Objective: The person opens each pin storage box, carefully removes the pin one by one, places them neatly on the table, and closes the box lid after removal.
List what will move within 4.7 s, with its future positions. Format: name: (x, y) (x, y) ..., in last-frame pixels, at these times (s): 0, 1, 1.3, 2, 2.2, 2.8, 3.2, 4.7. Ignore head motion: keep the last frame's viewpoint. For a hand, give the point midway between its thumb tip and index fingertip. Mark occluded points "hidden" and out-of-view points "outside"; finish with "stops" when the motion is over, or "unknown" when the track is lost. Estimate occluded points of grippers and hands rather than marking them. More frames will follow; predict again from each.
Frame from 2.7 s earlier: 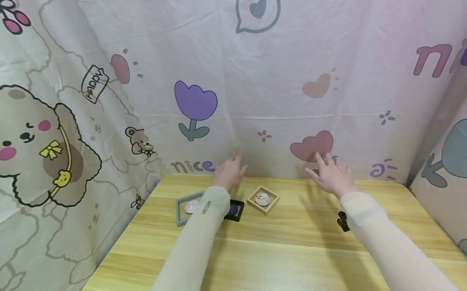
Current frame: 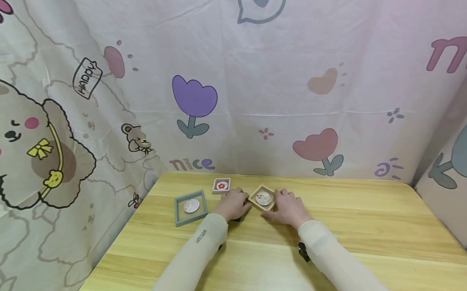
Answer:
beige clear-window pin box: (263, 199) (268, 205) (270, 207) (273, 210) (273, 210) (274, 211) (274, 213) (279, 227)
round cream illustrated pin: (264, 198) (268, 205) (270, 207) (273, 209) (273, 209) (273, 211) (274, 213) (277, 227)
left hand: (246, 203) (250, 213) (251, 217) (255, 218) (255, 218) (256, 217) (257, 216) (261, 224)
right hand: (265, 206) (270, 213) (272, 216) (278, 215) (278, 215) (279, 214) (280, 217) (284, 233)

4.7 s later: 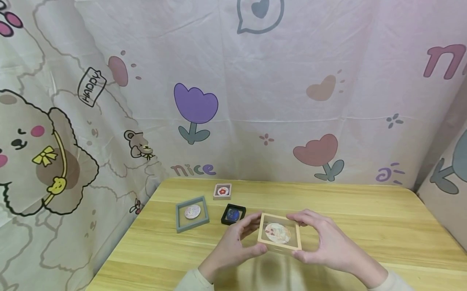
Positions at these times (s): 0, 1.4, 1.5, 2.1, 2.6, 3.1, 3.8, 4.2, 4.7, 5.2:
beige clear-window pin box: (279, 233) (280, 236) (280, 237) (279, 238) (279, 237) (279, 237) (277, 237) (279, 237) (281, 241) (282, 243)
round cream illustrated pin: (277, 233) (278, 237) (278, 238) (277, 240) (278, 238) (279, 240) (277, 240) (278, 240) (280, 242) (281, 245)
left hand: (262, 229) (263, 236) (263, 236) (263, 237) (263, 237) (264, 238) (263, 237) (264, 239) (269, 245) (271, 249)
right hand: (285, 238) (276, 238) (277, 240) (276, 243) (278, 244) (280, 247) (276, 247) (278, 248) (279, 248) (282, 254)

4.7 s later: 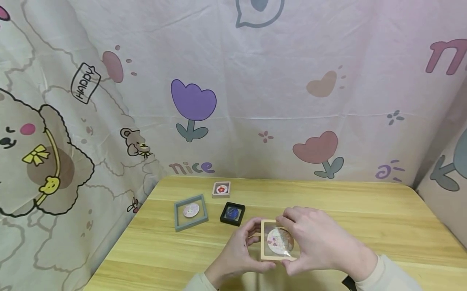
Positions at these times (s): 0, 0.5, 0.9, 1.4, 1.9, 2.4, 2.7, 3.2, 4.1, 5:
right hand: (279, 248) (283, 254) (284, 255) (287, 257) (287, 260) (287, 258) (286, 258) (284, 257) (283, 255) (273, 229)

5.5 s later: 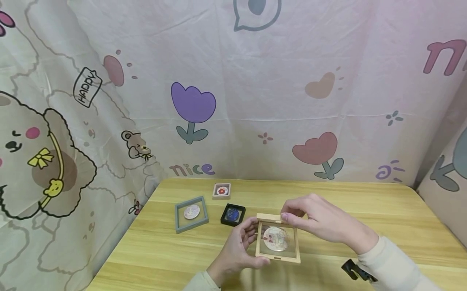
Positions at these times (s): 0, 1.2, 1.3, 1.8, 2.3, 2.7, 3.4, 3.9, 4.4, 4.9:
beige clear-window pin box: (278, 238) (279, 233) (279, 233) (281, 232) (281, 233) (279, 230) (274, 224) stops
left hand: (264, 240) (264, 240) (264, 240) (263, 240) (264, 242) (262, 240) (257, 234) stops
right hand: (279, 223) (285, 212) (284, 212) (285, 208) (285, 207) (287, 205) (297, 196) (277, 219) (262, 228) (260, 235)

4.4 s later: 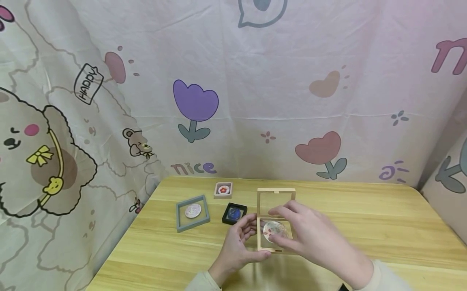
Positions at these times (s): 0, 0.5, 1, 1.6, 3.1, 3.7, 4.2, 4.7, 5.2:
beige clear-window pin box: (277, 222) (277, 222) (278, 223) (279, 223) (268, 216) stops
round cream illustrated pin: (274, 232) (274, 231) (275, 231) (276, 232) (313, 222) (325, 235) (330, 246) (333, 251) (334, 255)
left hand: (260, 234) (262, 234) (262, 235) (262, 236) (255, 227) (252, 226) stops
right hand: (265, 229) (262, 236) (263, 237) (267, 239) (302, 227) (316, 239) (320, 252) (325, 258) (324, 261)

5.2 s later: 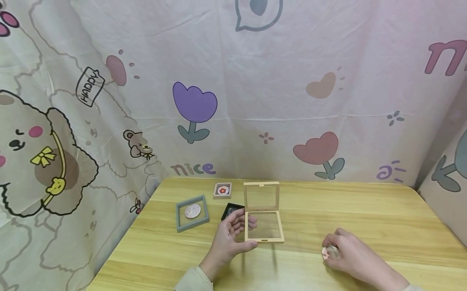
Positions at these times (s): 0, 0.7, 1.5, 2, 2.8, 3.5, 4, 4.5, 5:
beige clear-window pin box: (263, 215) (264, 216) (271, 221) (275, 226) (274, 231) stops
left hand: (249, 227) (250, 227) (255, 232) (259, 237) (259, 237) (257, 231) (256, 230) (254, 225) (255, 225)
right hand: (322, 260) (321, 262) (303, 234) (292, 205) (283, 210) (280, 225) (279, 229) (278, 233) (282, 223)

